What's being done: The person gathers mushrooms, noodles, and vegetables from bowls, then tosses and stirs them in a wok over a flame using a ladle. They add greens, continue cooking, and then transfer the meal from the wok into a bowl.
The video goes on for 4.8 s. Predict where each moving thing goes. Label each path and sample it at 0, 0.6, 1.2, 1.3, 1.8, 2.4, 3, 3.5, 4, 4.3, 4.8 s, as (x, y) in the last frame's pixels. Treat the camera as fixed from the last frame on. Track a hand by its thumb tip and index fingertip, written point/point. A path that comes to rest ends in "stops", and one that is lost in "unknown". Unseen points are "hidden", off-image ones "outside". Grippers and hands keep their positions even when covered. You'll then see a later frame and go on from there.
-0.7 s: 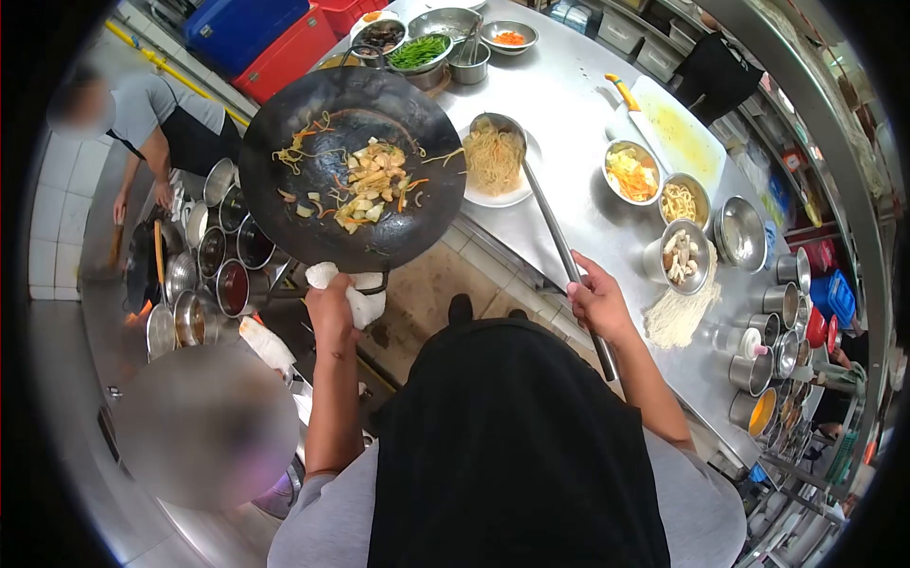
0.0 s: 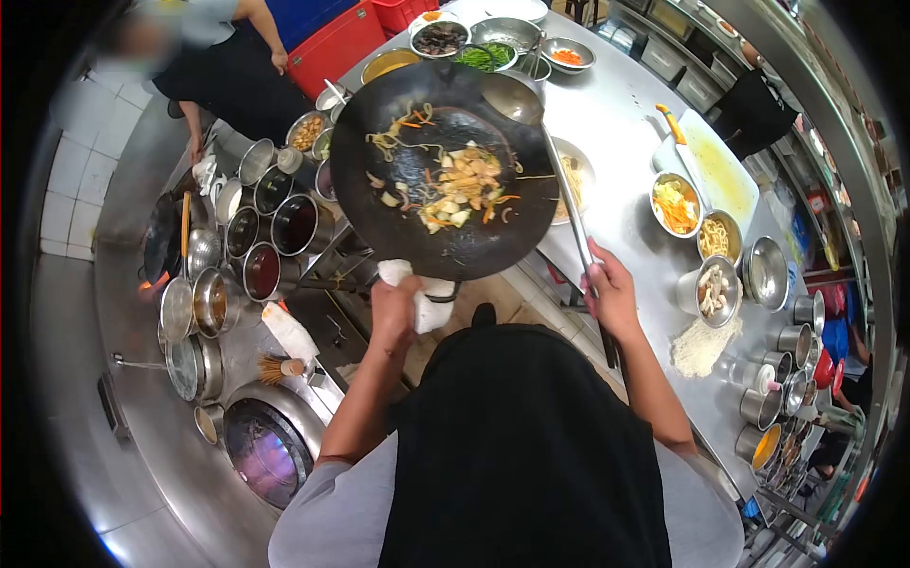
black wok: (444, 169) (439, 156) (471, 149) (481, 148) (471, 150) (464, 142) (475, 117) (458, 99) (447, 106) (458, 120) (426, 113)
long steel ladle: (562, 182) (533, 175) (554, 151) (536, 148) (549, 141) (541, 237) (563, 201) (568, 178) (602, 234) (525, 152) (610, 223)
white cloth: (424, 300) (407, 281) (437, 282) (447, 284) (444, 286) (430, 275) (451, 245) (428, 242) (420, 242) (416, 265) (407, 257)
stir-fried vegetables and noodles: (465, 185) (462, 181) (495, 174) (505, 173) (498, 171) (524, 163) (533, 171) (574, 188) stops
left hand: (417, 280)/(418, 271) (405, 260)/(409, 249) (432, 260)/(435, 251) (441, 260)/(443, 251) (438, 264)/(438, 262) (425, 253)/(425, 244) (443, 220)/(442, 214) (422, 215)/(417, 206) (416, 217)/(413, 209) (411, 239)/(408, 225) (401, 233)/(395, 222)
right hand: (589, 269)/(587, 243) (587, 273)/(582, 244) (598, 251)/(594, 221) (578, 246)/(574, 217) (599, 233)/(593, 204) (629, 306)/(618, 288) (616, 295)/(612, 271) (619, 280)/(616, 255) (656, 319)/(650, 295) (594, 257)/(586, 225) (659, 319)/(656, 294)

